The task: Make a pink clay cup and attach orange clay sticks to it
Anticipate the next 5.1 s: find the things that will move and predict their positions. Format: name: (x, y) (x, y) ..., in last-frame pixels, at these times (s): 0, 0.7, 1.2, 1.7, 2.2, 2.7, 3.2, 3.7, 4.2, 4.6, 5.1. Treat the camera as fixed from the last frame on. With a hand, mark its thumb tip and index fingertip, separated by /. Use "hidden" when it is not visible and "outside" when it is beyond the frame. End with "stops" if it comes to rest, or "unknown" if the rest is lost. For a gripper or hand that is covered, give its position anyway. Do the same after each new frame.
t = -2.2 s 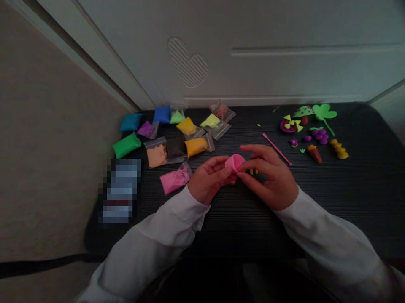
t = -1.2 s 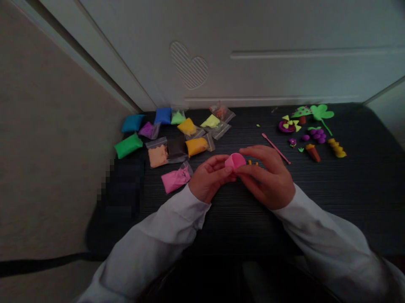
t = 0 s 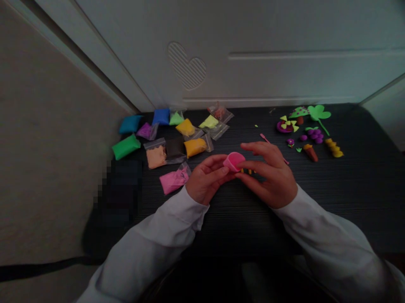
pink clay cup: (234, 162) (235, 164) (235, 164) (238, 166) (243, 160) (241, 161) (247, 154) (240, 169) (239, 171) (240, 166) (244, 162)
left hand: (230, 170)/(229, 157) (226, 167)/(229, 159) (232, 174)/(228, 161) (232, 172)/(230, 162) (113, 183)/(121, 175) (121, 173)/(121, 165) (247, 157)/(248, 151) (235, 175)/(236, 163) (236, 177)/(239, 164) (236, 172)/(238, 160) (238, 165)/(239, 157)
right hand: (242, 174)/(238, 169) (241, 176)/(238, 170) (242, 175)/(238, 170) (238, 177)/(238, 169) (243, 172)/(244, 164) (242, 173)/(241, 166) (246, 167)/(245, 161) (244, 177)/(238, 173) (243, 178)/(239, 176) (243, 175)/(241, 173) (243, 171)/(242, 167)

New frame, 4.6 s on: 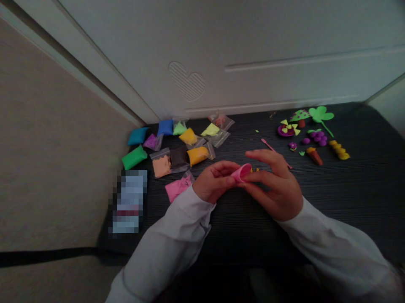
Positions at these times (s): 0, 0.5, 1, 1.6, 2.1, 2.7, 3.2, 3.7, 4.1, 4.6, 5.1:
pink clay cup: (241, 174) (245, 170) (240, 162) (239, 163) (240, 170) (240, 173) (242, 164) (240, 162) (240, 161) (240, 160) (238, 165)
left hand: (237, 181)/(239, 168) (239, 173)/(240, 165) (235, 169)/(234, 159) (238, 178)/(234, 163) (238, 180)/(239, 166) (237, 182)/(240, 170) (238, 178)/(238, 167) (240, 176)/(239, 167) (239, 175)/(238, 166) (238, 175)/(228, 150) (237, 174)/(237, 168)
right hand: (244, 183)/(242, 181) (244, 179)/(243, 175) (245, 176)/(245, 165) (245, 175)/(242, 167) (245, 178)/(241, 168) (245, 180)/(239, 171) (245, 178)/(241, 169) (242, 177)/(239, 167) (241, 175)/(240, 167) (245, 171)/(243, 164) (244, 174)/(243, 164)

